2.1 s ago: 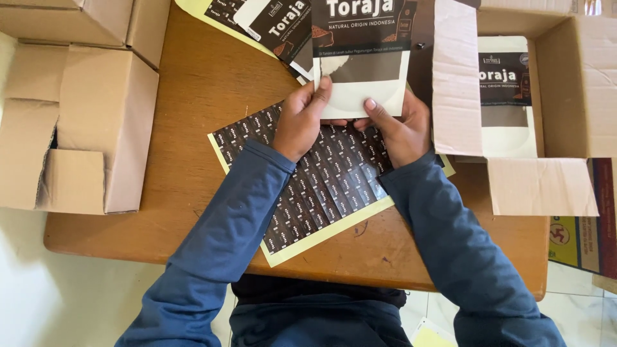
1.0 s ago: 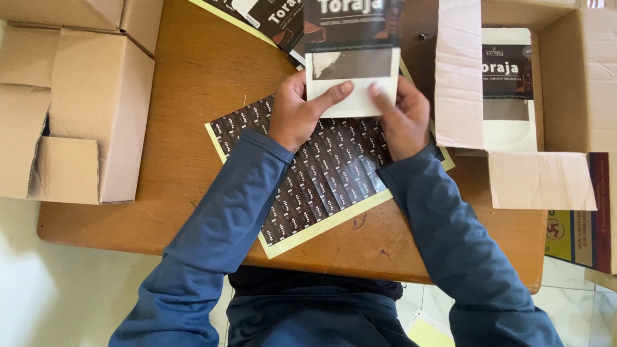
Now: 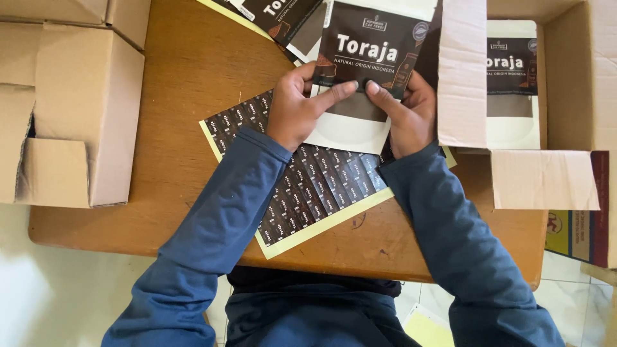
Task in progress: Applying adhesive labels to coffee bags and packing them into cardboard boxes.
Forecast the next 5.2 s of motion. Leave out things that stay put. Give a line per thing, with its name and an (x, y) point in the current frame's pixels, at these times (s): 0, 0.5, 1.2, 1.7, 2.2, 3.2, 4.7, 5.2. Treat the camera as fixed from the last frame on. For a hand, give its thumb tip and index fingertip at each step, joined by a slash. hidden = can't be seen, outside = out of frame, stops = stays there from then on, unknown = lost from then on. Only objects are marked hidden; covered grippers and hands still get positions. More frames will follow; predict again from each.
white Toraja coffee pouch with dark label: (364, 73) (354, 85) (346, 95) (347, 122) (342, 95) (352, 136) stops
left hand: (352, 85)/(346, 74) (336, 70)/(335, 69) (300, 47)/(318, 47) (348, 88)/(339, 49) (305, 58)/(314, 79) (360, 87)/(348, 88) stops
right hand: (369, 86)/(378, 69) (400, 79)/(382, 80) (371, 101)/(386, 81) (351, 123)/(350, 81) (372, 87)/(378, 84) (361, 91)/(367, 87) (361, 91)/(368, 91) (363, 88)/(369, 84)

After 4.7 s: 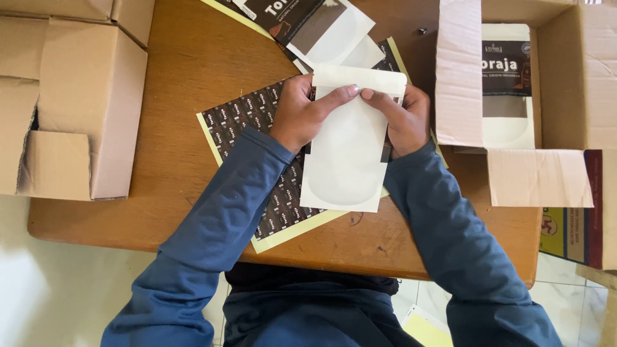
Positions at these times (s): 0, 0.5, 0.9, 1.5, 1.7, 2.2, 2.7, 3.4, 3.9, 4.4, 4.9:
white Toraja coffee pouch with dark label: (350, 138) (350, 137) (349, 136) (349, 133) (351, 132) (350, 132) (351, 130) (351, 127) stops
left hand: (361, 87)/(353, 89) (359, 85)/(350, 89) (358, 82)/(348, 89) (356, 78)/(346, 82) (355, 80)/(346, 83) (354, 79)/(344, 82) (353, 77)/(344, 77) (349, 72)/(340, 73) (345, 70)/(338, 73) (335, 67)/(331, 71) (333, 68)/(327, 69)
right hand: (360, 90)/(367, 91) (362, 88)/(368, 84) (363, 85)/(368, 85) (367, 84)/(371, 82) (370, 82)/(375, 79) (371, 82)/(375, 80) (373, 78)/(376, 80) (383, 78)/(384, 85) (388, 77)/(389, 86) (396, 76)/(395, 83) (396, 78)/(395, 83)

